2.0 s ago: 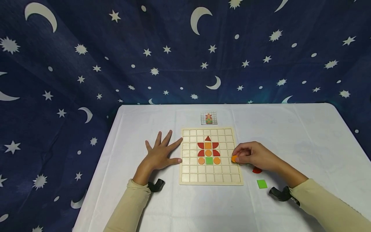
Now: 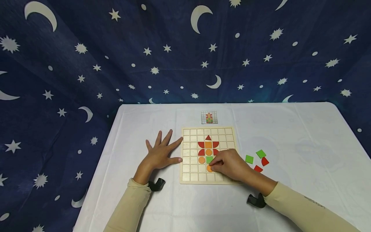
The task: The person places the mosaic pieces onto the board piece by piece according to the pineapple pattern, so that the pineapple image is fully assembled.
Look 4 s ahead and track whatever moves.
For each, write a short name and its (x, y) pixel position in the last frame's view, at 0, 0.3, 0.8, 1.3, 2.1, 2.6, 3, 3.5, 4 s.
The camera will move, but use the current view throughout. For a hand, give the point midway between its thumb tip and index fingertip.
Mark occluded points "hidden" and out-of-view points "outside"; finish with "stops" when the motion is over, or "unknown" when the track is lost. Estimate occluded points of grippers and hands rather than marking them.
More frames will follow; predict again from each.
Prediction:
green square tile: (249, 159) (249, 159) (249, 159) (249, 159) (250, 160) (240, 159) (229, 164) (222, 168) (219, 169)
right hand: (212, 169) (213, 171) (218, 166) (245, 159) (251, 162) (240, 161) (230, 165) (223, 168) (221, 169)

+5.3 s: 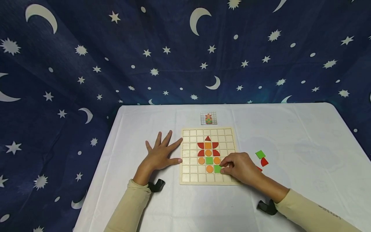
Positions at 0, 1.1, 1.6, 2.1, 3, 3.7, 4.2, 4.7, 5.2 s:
green square tile: (260, 155) (260, 154) (259, 153) (235, 153) (208, 164) (203, 168) stops
right hand: (223, 171) (259, 156) (256, 156) (236, 153) (210, 165) (205, 168) (203, 169) (204, 171) (219, 165)

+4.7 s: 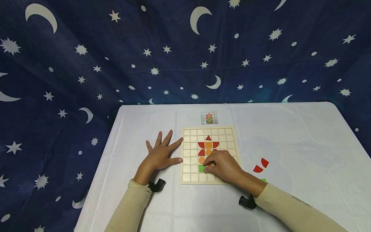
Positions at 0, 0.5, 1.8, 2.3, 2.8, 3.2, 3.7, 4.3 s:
green square tile: (263, 180) hidden (263, 183) (261, 175) (260, 171) (257, 170) (237, 160) (220, 164)
right hand: (205, 170) (220, 165) (264, 187) (263, 180) (262, 175) (258, 172) (238, 162) (221, 164)

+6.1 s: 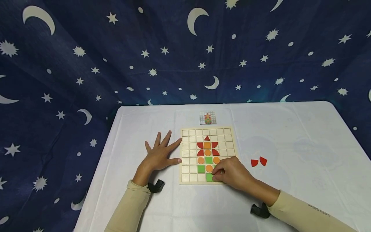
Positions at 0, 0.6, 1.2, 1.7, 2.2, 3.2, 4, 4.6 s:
red quarter-circle tile: (254, 163) (254, 163) (254, 163) (254, 163) (246, 163) (220, 175) (218, 177) (218, 177)
right hand: (214, 179) (245, 161) (255, 164) (254, 166) (242, 167) (223, 176) (221, 178) (228, 172)

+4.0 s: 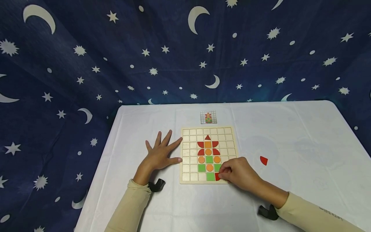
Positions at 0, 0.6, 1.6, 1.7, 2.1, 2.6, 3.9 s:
red quarter-circle tile: (264, 160) (264, 160) (263, 159) (262, 160) (257, 160) (231, 164) hidden
right hand: (222, 178) (228, 171) (264, 162) (264, 163) (258, 163) (232, 166) unknown

